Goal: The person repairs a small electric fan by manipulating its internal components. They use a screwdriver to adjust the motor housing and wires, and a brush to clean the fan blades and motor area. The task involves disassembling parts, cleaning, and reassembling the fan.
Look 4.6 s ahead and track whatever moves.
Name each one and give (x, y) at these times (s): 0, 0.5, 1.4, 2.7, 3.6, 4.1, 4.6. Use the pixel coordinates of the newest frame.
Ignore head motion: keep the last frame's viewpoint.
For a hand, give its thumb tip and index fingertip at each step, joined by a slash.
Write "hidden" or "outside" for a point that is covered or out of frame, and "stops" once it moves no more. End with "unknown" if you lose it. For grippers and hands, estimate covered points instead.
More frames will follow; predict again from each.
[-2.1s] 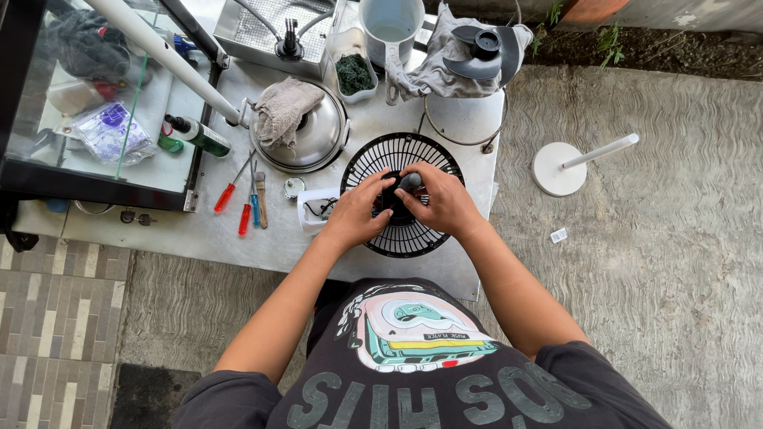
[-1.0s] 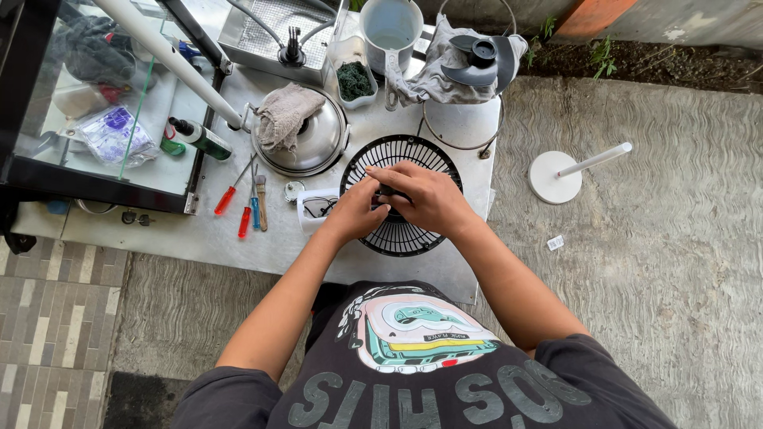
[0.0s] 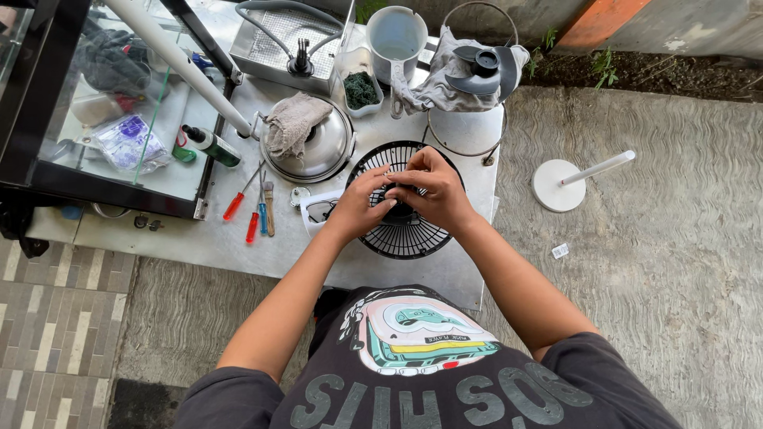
right hand: (392, 193)/(389, 172) (392, 194)/(395, 156) (404, 189)/(385, 166) (392, 196)/(388, 151) (391, 186)/(386, 161) (386, 188)/(388, 167) (385, 189)/(385, 158)

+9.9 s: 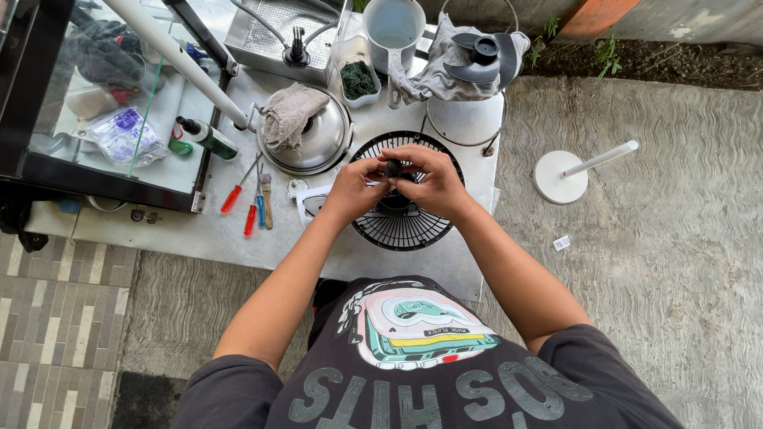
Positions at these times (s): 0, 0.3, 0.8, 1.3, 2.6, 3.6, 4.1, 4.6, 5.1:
dark-handled screwdriver: (393, 168) (394, 169) (394, 169) (394, 170) (393, 170) (391, 168) (388, 169) (351, 142) (372, 170)
left hand: (392, 183)/(393, 168) (393, 183)/(393, 170) (393, 186)/(392, 173) (393, 185)/(392, 172) (393, 186)/(393, 172) (388, 186)/(388, 173) (389, 188)/(390, 172) (368, 160)/(368, 142) (381, 192)/(370, 188)
right hand: (396, 181)/(384, 153) (396, 182)/(384, 155) (395, 183)/(385, 154) (395, 182)/(384, 153) (395, 183)/(385, 153) (384, 186)/(382, 149) (385, 182)/(380, 152) (407, 164)/(407, 156) (404, 186)/(406, 189)

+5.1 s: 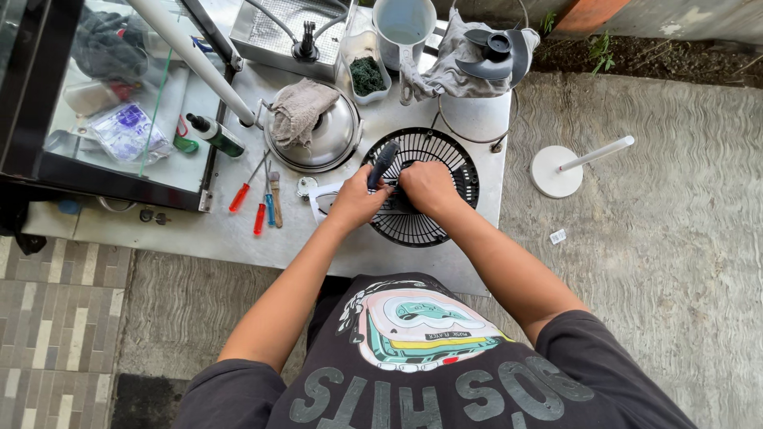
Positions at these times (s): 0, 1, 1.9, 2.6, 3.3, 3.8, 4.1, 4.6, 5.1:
dark-handled screwdriver: (380, 168) (378, 165) (380, 168) (402, 173) (403, 167) (397, 169) (391, 161) (394, 162) (414, 182)
black fan motor housing: (401, 192) (394, 193) (392, 191) (412, 186) (417, 179) (413, 183) (413, 179) (416, 180) (424, 194)
left hand: (389, 191)/(378, 187) (384, 193)/(382, 178) (379, 202)/(377, 178) (409, 219)/(389, 183) (414, 201)/(397, 170) (411, 200)/(388, 173) (409, 189)/(384, 175) (419, 201)/(390, 175) (427, 217)/(406, 181)
right hand: (411, 184)/(414, 187) (404, 182)/(407, 185) (403, 178)/(406, 183) (440, 175)/(437, 169) (426, 206)/(435, 166) (434, 176)/(428, 188) (436, 176)/(431, 182) (441, 171)/(433, 177) (438, 179)/(430, 169)

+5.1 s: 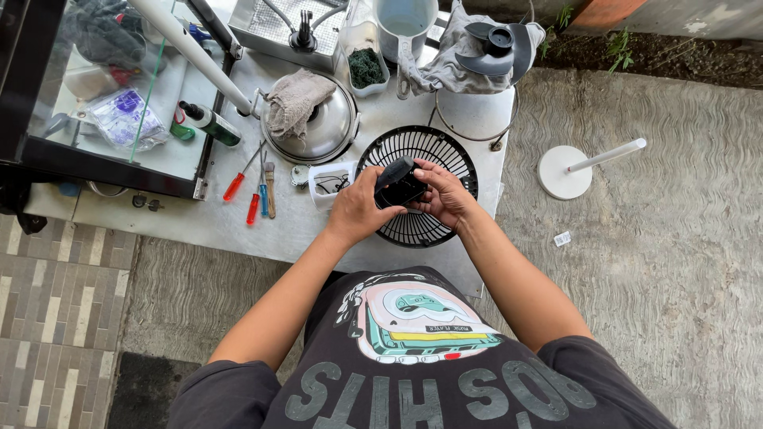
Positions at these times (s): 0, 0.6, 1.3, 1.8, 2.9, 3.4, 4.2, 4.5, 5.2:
dark-handled screwdriver: (392, 174) (352, 141) (373, 169) (371, 168) (377, 174) (373, 173) (325, 155) (317, 161) (352, 179)
round black fan grille: (417, 186) (417, 186) (417, 186) (417, 186) (417, 186) (417, 186) (417, 186) (417, 176) (428, 170)
left hand: (404, 211)/(384, 173) (376, 156)/(371, 147) (393, 177)/(384, 167) (393, 175)/(384, 168) (394, 182)/(389, 169) (395, 179)/(377, 169) (340, 145)/(344, 157) (328, 154)/(332, 171) (374, 194)/(363, 190)
right hand: (419, 171)/(414, 161) (418, 175)/(411, 164) (417, 176)/(408, 166) (417, 176)/(407, 167) (418, 176)/(407, 166) (416, 176)/(407, 166) (405, 194)/(410, 160) (397, 212)/(410, 152) (403, 213)/(383, 177)

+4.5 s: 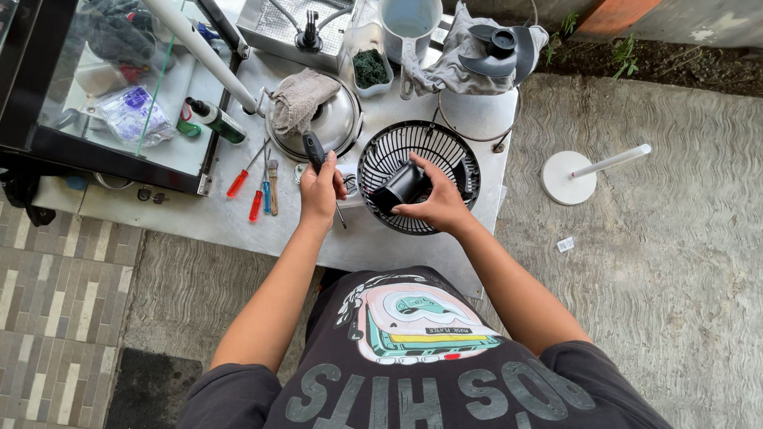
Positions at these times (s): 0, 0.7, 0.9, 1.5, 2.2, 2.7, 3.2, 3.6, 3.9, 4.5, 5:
dark-handled screwdriver: (318, 161) (353, 179) (356, 177) (359, 177) (360, 178) (360, 177) (361, 175) (361, 173) (365, 175) (370, 170) (366, 146)
black fan motor housing: (401, 188) (396, 180) (398, 177) (398, 185) (395, 178) (421, 160) (401, 175) (431, 161) (406, 170) (423, 161) (432, 152)
round black fan grille: (418, 178) (427, 171) (426, 170) (429, 169) (431, 170) (431, 172) (434, 174) (434, 177) (437, 177) (442, 174) (443, 168)
left hand: (330, 154)/(333, 171) (375, 195)/(364, 191) (372, 194)/(363, 185) (371, 193)/(364, 186) (374, 193)/(364, 187) (375, 191)/(367, 186) (373, 187)/(366, 184) (374, 188)/(367, 186) (375, 189)/(369, 183) (383, 185)/(373, 184) (385, 159)/(372, 163)
right hand: (398, 213)/(412, 153) (404, 214)/(384, 177) (399, 212)/(405, 152) (401, 198)/(416, 169) (400, 179)/(413, 147) (446, 153)/(444, 148) (411, 181)/(428, 144) (455, 152)/(452, 146) (409, 175)/(423, 142) (442, 144)/(459, 135) (530, 181)/(533, 176)

